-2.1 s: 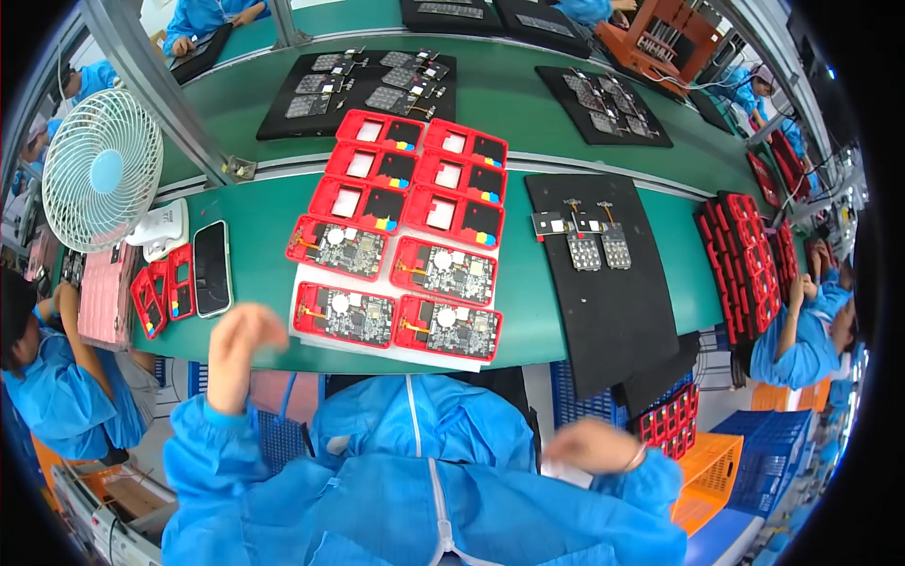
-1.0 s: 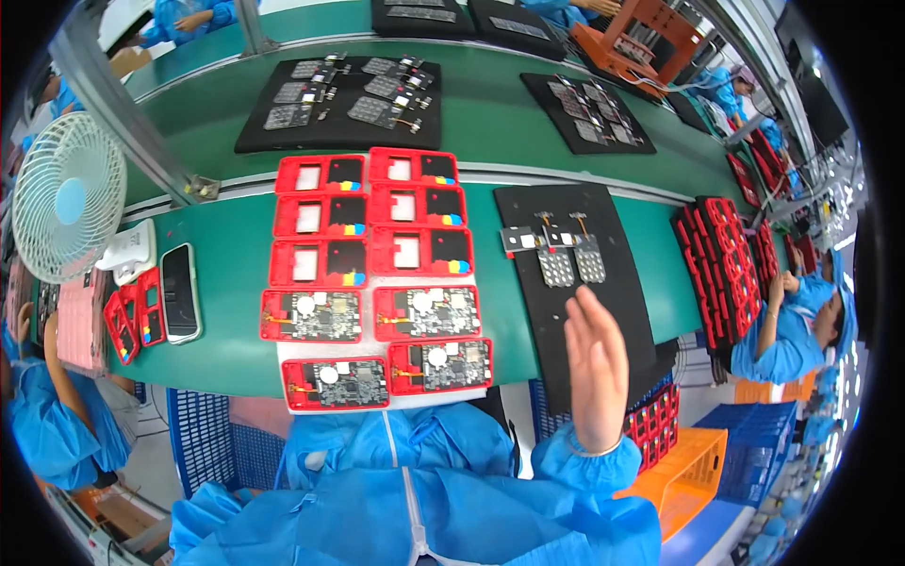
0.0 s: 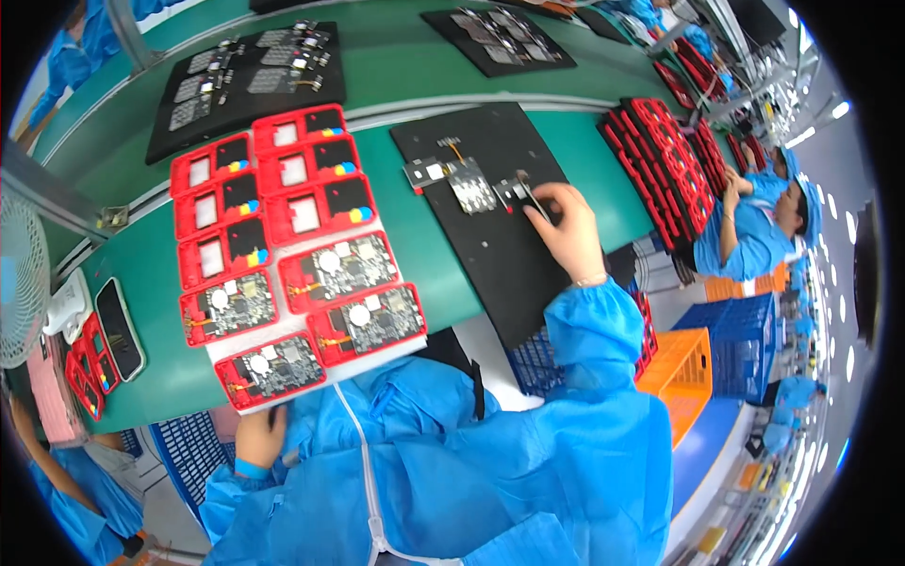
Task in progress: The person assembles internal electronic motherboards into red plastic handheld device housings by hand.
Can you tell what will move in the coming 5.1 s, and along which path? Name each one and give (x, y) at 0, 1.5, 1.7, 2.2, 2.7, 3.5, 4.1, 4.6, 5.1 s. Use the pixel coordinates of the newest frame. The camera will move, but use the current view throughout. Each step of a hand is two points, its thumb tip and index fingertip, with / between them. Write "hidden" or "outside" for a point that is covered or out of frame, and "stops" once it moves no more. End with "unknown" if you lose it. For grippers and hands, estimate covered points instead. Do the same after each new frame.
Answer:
red device housing: (321, 209) (321, 209) (321, 209) (321, 209) (321, 209) (321, 209) (327, 205) (318, 206) (270, 222)
circuit board with screen: (526, 200) (380, 338) (332, 322) (317, 300) (349, 196) (320, 206) (338, 198) (327, 201) (286, 215)
left hand: (282, 412)/(279, 398) (316, 398)/(299, 398) (410, 434)/(437, 407) (332, 410)/(331, 397) (272, 253)/(270, 220) (285, 247)/(286, 233) (287, 245)/(294, 227) (265, 242)/(273, 210) (331, 280)/(329, 262)
right hand: (534, 209)/(541, 195) (375, 339)/(367, 270) (321, 352)/(307, 288) (301, 327)/(295, 281) (341, 216)/(333, 181) (337, 222)/(294, 189) (354, 226)/(353, 195) (326, 242)/(323, 195) (314, 260)/(295, 213)

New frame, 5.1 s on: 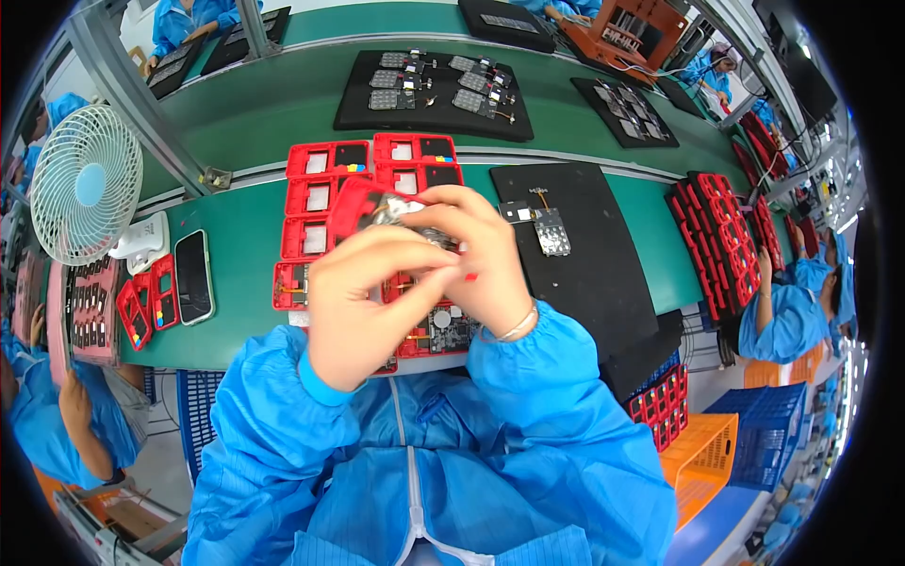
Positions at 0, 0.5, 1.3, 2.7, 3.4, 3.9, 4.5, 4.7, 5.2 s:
red device housing: (389, 221) (436, 235) (454, 219) (433, 223) stops
red device housing: (314, 236) (314, 236) (314, 236) (314, 236) (314, 236) (314, 236) (339, 239) stops
circuit board with screen: (400, 219) hidden hidden (441, 222) stops
circuit board with screen: (550, 231) (550, 231) (550, 231) (528, 226) (415, 285) (345, 255) (338, 241) (338, 240) (347, 235)
left hand: (440, 275)/(446, 259) (405, 247)/(404, 223) (325, 212)/(298, 175) (319, 305)/(309, 266) (342, 291)/(336, 282) (358, 332)/(343, 279) (298, 251)/(296, 238) (298, 252)/(296, 240) (301, 248)/(298, 232)
right hand: (416, 262)/(413, 218) (490, 245)/(427, 227) (474, 294)/(472, 227) (523, 234)/(542, 207) (408, 272)/(411, 207) (336, 279)/(336, 234) (332, 256)/(319, 235) (338, 254)/(315, 231) (358, 252)/(356, 232)

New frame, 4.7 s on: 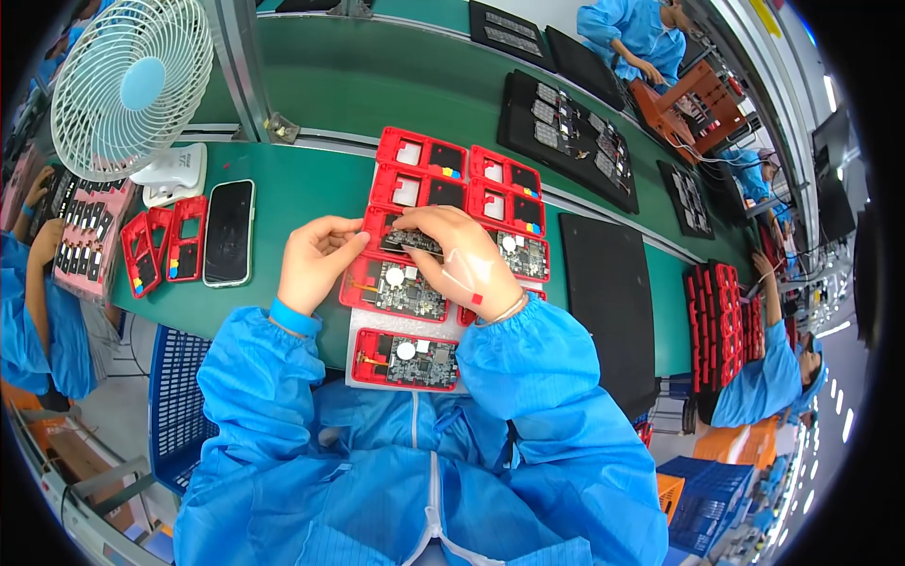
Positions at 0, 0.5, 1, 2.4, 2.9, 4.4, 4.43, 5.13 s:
red device housing: (403, 236) (410, 236) (429, 213) (472, 262) (406, 235) stops
circuit board with screen: (412, 239) (419, 236) (434, 213) hidden (411, 235) stops
black foam mat: (609, 308) (609, 308) (609, 308) (609, 308) (609, 308) (616, 439) (616, 430) (664, 399)
left hand: (364, 238)/(363, 225) (369, 236)/(368, 216) (482, 298)/(487, 252) (439, 238)/(432, 212) (296, 222)/(296, 208) (287, 203)/(295, 190) (285, 203)/(293, 189) (284, 217)/(288, 208)
right hand: (416, 257)/(401, 227) (437, 261)/(440, 240) (444, 256)/(451, 227) (494, 268)/(474, 252) (401, 264)/(403, 236) (599, 497)/(605, 485) (601, 488)/(608, 477) (647, 263)/(645, 251)

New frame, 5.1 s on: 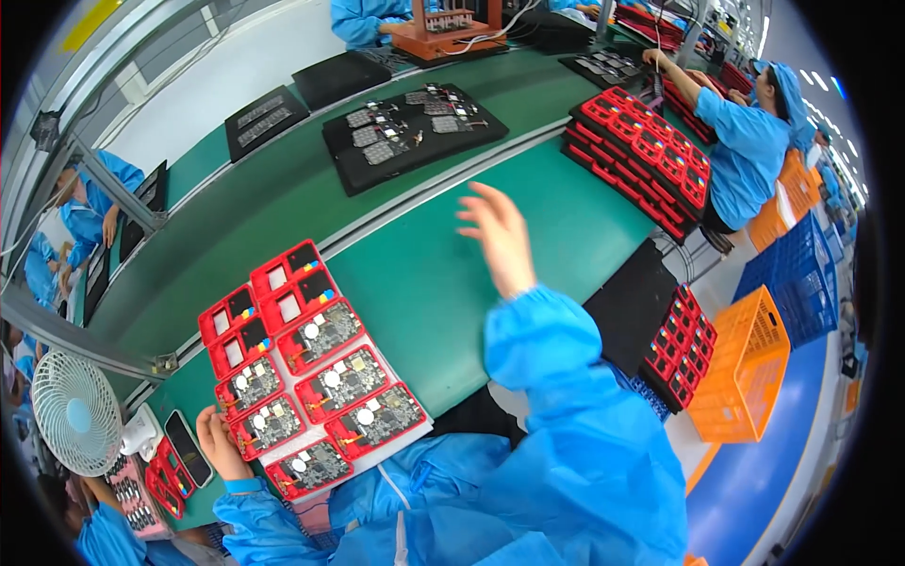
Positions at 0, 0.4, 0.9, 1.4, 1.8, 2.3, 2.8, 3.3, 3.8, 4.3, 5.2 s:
black foam mat: (413, 130) (413, 130) (430, 123) (439, 111) (438, 129) (474, 274) stops
circuit board with screen: hidden hidden hidden hidden hidden (561, 289) (577, 268) (545, 290) (507, 315) (335, 440) (291, 423)
circuit board with screen: hidden hidden hidden hidden hidden (486, 320) (511, 317) stops
left hand: (213, 413)/(211, 406) (221, 422)/(218, 415) (225, 424)/(221, 417) (231, 417)/(226, 409) (233, 413)/(228, 405) (217, 413)/(215, 404) (219, 414)/(216, 404) (218, 413)/(217, 404) (215, 435)/(216, 424) (311, 443)/(284, 440) (329, 462)/(316, 433)
right hand: (486, 201)/(482, 188) (457, 155)/(467, 156) (460, 130)/(462, 137) (469, 130)/(498, 124) (496, 150)/(507, 135) (557, 234)/(544, 210) (562, 232)/(571, 213) (542, 287)/(555, 272) (519, 268)/(495, 268) (302, 419)/(307, 371) (275, 445)/(257, 409)

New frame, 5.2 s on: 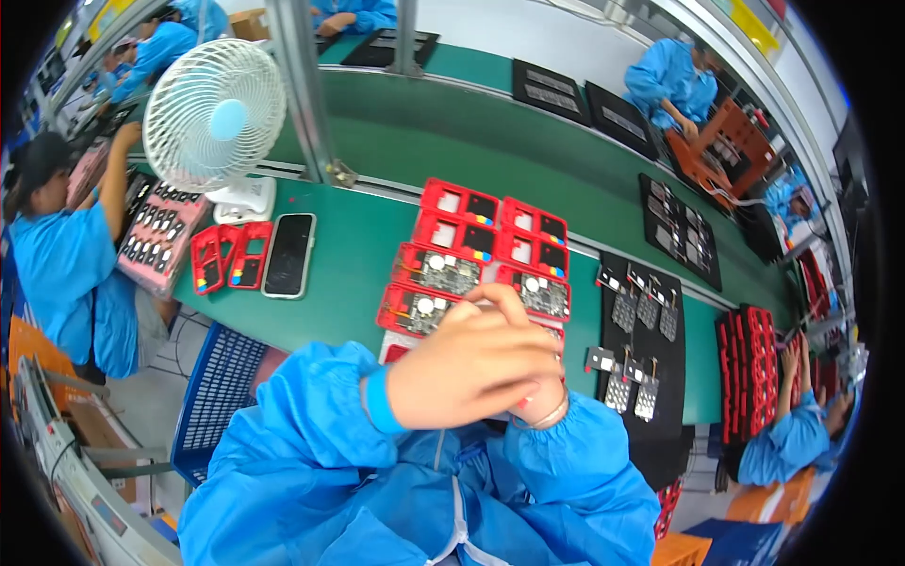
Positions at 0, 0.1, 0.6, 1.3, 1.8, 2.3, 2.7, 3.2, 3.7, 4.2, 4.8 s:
red device housing: (454, 236) (454, 236) (450, 242) (452, 240) (456, 238) (448, 217) (455, 256) (453, 263) (488, 270) (477, 272) (510, 296)
circuit board with screen: (471, 332) (470, 327) (477, 244) (459, 237) (463, 238) (454, 216) (464, 258) (461, 264) (493, 273) (485, 277) hidden
left hand: (528, 392)/(548, 364) (489, 334)/(508, 301) (426, 225)/(414, 240) (426, 229)/(414, 241) (426, 230)/(416, 240) (413, 217)/(405, 228) (399, 235)/(395, 236) (497, 319)/(499, 295) (515, 336)/(522, 293) (512, 331)/(515, 315) (485, 287)/(484, 272)
right hand: (478, 343)/(467, 300) (460, 334)/(473, 291) (465, 252)/(467, 231) (452, 250)/(443, 223) (469, 255)/(468, 237) (457, 255)/(447, 217) (451, 291)/(455, 246) (463, 298)/(465, 259) (487, 303)/(502, 268) (484, 312)/(494, 271) (553, 299)/(497, 284)

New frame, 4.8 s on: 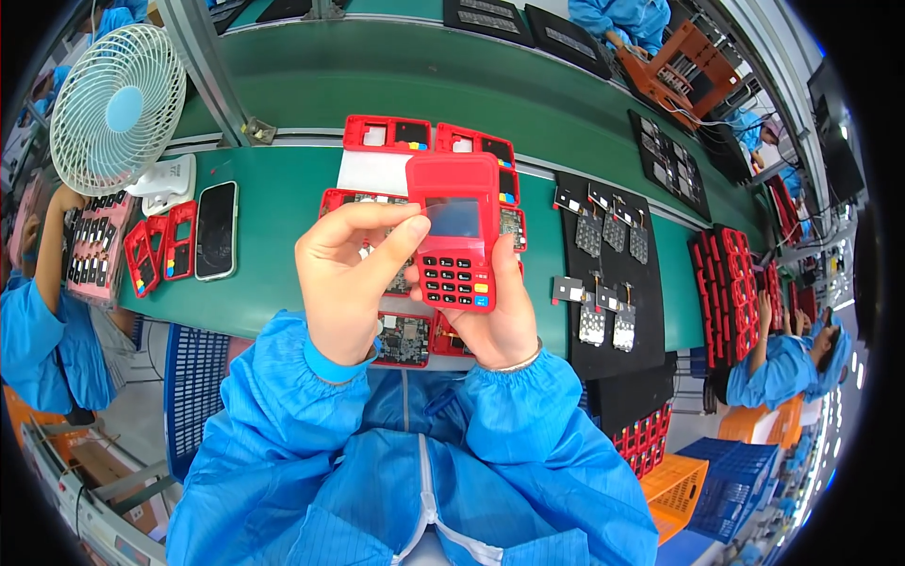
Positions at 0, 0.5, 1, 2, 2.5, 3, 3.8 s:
red device housing: (455, 232) (449, 235) (427, 217) (374, 170) stops
circuit board with screen: (624, 325) (624, 325) (624, 325) (620, 325) (609, 306) (612, 316) (463, 273)
left hand: (417, 227)/(413, 209) (416, 231)/(411, 210) (363, 212)/(330, 163) (273, 235)/(273, 216) (266, 231)/(267, 214) (330, 279)/(335, 258) (513, 368)/(538, 349)
right hand: (506, 231)/(438, 220) (498, 234)/(436, 224) (441, 251)/(427, 207) (620, 324)/(639, 323) (603, 312)/(618, 307) (632, 292)/(625, 263) (460, 304)/(459, 261)

